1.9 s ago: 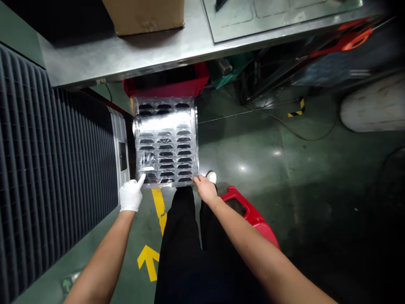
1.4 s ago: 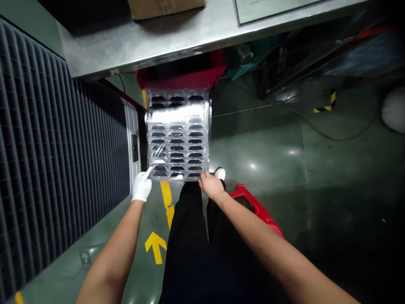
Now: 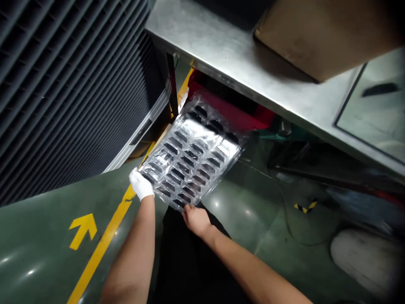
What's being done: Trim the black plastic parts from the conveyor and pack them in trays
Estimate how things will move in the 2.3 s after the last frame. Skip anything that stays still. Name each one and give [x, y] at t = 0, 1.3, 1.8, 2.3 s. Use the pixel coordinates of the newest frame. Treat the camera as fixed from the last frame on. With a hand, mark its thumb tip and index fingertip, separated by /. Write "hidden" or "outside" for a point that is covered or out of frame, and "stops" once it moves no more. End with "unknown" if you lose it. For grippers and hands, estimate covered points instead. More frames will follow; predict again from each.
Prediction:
film-covered clear tray of black parts: [190, 157] [182, 158] stops
right hand: [183, 216]/[186, 211] [170, 120]/[172, 120] [155, 137]/[156, 133] [168, 129]/[171, 123]

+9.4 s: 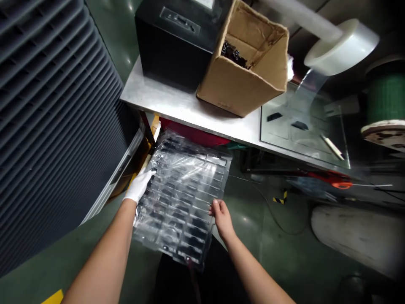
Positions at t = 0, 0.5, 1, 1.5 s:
empty clear plastic tray: [181, 205] [173, 196] [171, 192] [171, 192]
right hand: [212, 200]/[209, 203] [198, 192]/[200, 195] [199, 198]/[202, 196] [199, 200]/[201, 200]

